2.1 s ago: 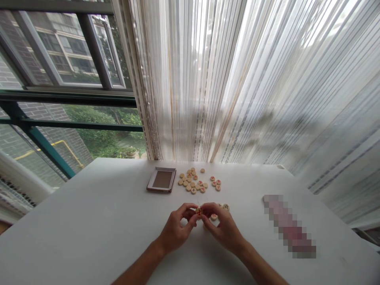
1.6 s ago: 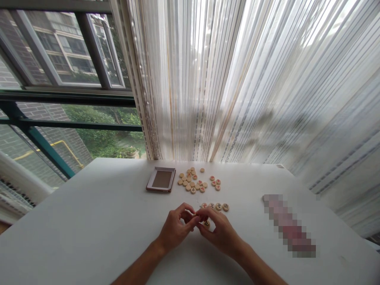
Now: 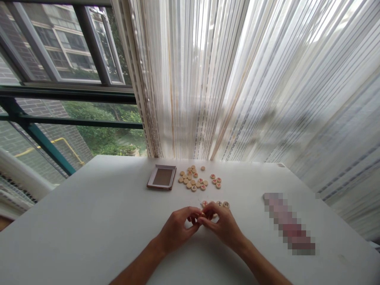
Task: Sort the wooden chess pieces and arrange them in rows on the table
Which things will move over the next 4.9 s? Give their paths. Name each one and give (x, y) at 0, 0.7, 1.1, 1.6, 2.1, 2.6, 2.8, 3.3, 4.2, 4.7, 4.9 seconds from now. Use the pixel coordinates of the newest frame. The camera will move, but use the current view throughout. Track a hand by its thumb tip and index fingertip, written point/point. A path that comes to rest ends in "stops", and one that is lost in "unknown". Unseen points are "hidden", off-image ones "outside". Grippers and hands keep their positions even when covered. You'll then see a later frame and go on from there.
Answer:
wooden chess piece with red character: (201, 215) (199, 216) (193, 209) (191, 204) (193, 206) (198, 186) (201, 187) (194, 201) (198, 204) stops
left hand: (201, 222)/(203, 216) (199, 223)/(200, 215) (196, 215)/(193, 207) (195, 208)/(189, 201) (196, 210)/(191, 203) (202, 189)/(198, 186) (206, 190)/(201, 188) (196, 195)/(195, 196) (197, 205)/(199, 205) (197, 205)/(200, 205) (198, 208)/(200, 206)
right hand: (200, 219)/(202, 217) (203, 214)/(199, 215) (224, 192)/(220, 193) (237, 184)/(233, 185) (234, 185)/(231, 187) (232, 184)/(229, 187) (232, 185)/(229, 187) (231, 185)/(228, 189) stops

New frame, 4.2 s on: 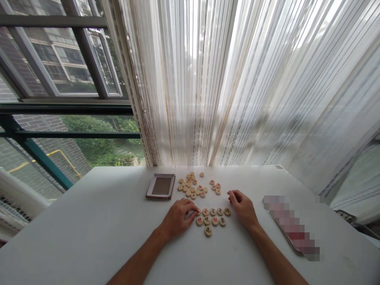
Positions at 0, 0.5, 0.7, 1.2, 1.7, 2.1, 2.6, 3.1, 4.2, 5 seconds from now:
wooden chess piece with black character: (205, 190) (205, 190) (205, 190) (205, 190) (205, 190) (205, 190) (205, 190) (205, 190) (208, 186) (203, 200)
left hand: (197, 213)/(200, 213) (198, 214)/(201, 213) (199, 217)/(201, 214) (199, 218)/(200, 214) (199, 215)/(200, 213) (190, 199)/(191, 203) (190, 199)/(191, 204) (191, 199)/(191, 205) (210, 186)/(211, 184) (201, 200)/(203, 196)
right hand: (230, 192)/(228, 195) (230, 192)/(227, 195) (230, 192)/(228, 195) (230, 192)/(228, 196) (230, 192)/(228, 196) (230, 191)/(228, 189) (218, 192)/(220, 193) (220, 193)/(222, 193) (227, 187)/(225, 190) (225, 188)/(223, 190)

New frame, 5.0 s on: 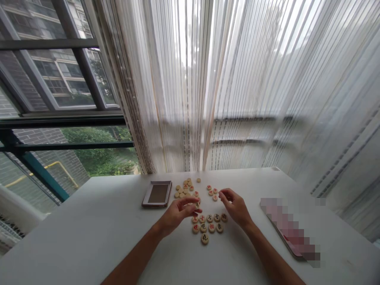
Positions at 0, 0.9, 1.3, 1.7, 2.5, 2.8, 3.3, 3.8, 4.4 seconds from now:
wooden chess piece with black character: (198, 206) (198, 224) (196, 225) (196, 225) (198, 228) (199, 235) (195, 227) (196, 226) (194, 232)
left hand: (195, 206)/(198, 201) (197, 232)/(198, 221) (196, 231)/(197, 222) (197, 230)/(198, 221) (198, 234)/(198, 226) (199, 242)/(201, 232) (198, 234)/(197, 225) (196, 229)/(196, 224) (197, 230)/(193, 232)
right hand: (220, 192)/(219, 195) (202, 232)/(197, 226) (202, 230)/(198, 225) (201, 230)/(198, 224) (200, 230)/(198, 226) (198, 234)/(201, 235) (200, 231)/(196, 227) (199, 232)/(196, 226) (198, 238)/(195, 233)

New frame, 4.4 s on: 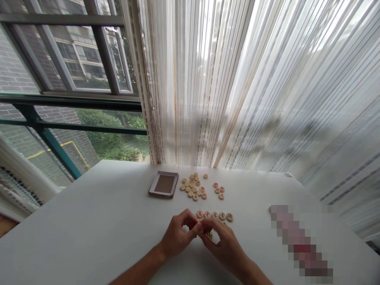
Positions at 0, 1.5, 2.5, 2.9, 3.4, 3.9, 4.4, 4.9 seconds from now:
wooden chess piece with black character: (199, 227) (203, 233) (202, 222) (202, 224) (198, 226) (204, 193) (214, 201) (218, 206)
left hand: (202, 226)/(199, 228) (203, 239)/(207, 229) (203, 228)/(206, 218) (202, 229)/(203, 220) (201, 226)/(195, 223) (206, 191)/(204, 192) (215, 202)/(218, 197) (218, 213)/(223, 205)
right hand: (203, 234)/(200, 228) (203, 229)/(206, 232) (206, 228)/(203, 221) (206, 230)/(203, 222) (205, 231)/(201, 225) (226, 206)/(224, 203) (220, 211)/(219, 207) (220, 211)/(220, 208)

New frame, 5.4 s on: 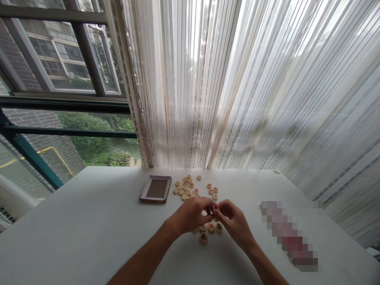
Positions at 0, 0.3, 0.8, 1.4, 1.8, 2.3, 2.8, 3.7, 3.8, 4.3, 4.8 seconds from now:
wooden chess piece with black character: (214, 210) (206, 198) (212, 203) (212, 208) (214, 207) (209, 203) (211, 206) (214, 208) stops
left hand: (216, 218)/(220, 211) (207, 206)/(209, 197) (215, 211)/(214, 201) (218, 210)/(214, 207) (217, 207)/(217, 208) (212, 204)/(213, 202) (212, 207)/(216, 206) (210, 212)/(217, 210) (210, 214)/(218, 211) (211, 219)/(221, 212) (211, 217)/(221, 213)
right hand: (215, 211)/(217, 211) (229, 200)/(226, 198) (223, 205)/(221, 201) (215, 214)/(212, 206) (214, 214)/(213, 207) (225, 201)/(222, 196) (226, 200)/(223, 198) (218, 204)/(217, 206) stops

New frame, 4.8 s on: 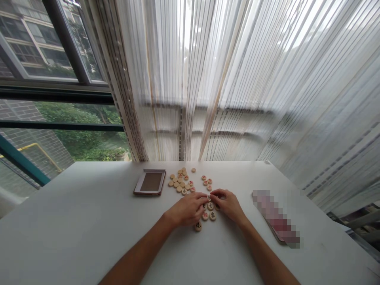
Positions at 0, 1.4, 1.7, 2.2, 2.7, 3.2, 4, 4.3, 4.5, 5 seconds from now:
round wooden chess piece: (194, 169) (194, 169) (194, 169) (194, 169) (195, 170) (213, 185) stops
left hand: (205, 206)/(214, 202) (208, 173)/(208, 171) (201, 176)/(203, 175) (180, 172)/(183, 168) (198, 173)/(198, 171) (210, 183)/(211, 181) (193, 174)/(190, 166) (196, 187)/(191, 171) (198, 190)/(193, 174) (194, 179)/(194, 172)
right hand: (212, 195)/(211, 195) (223, 184)/(221, 186) (224, 184)/(221, 186) (223, 184)/(220, 186) (223, 184)/(220, 186) (217, 191)/(216, 183) (215, 192)/(212, 188) (217, 191)/(215, 185) (219, 189)/(216, 184) (220, 189)/(216, 186)

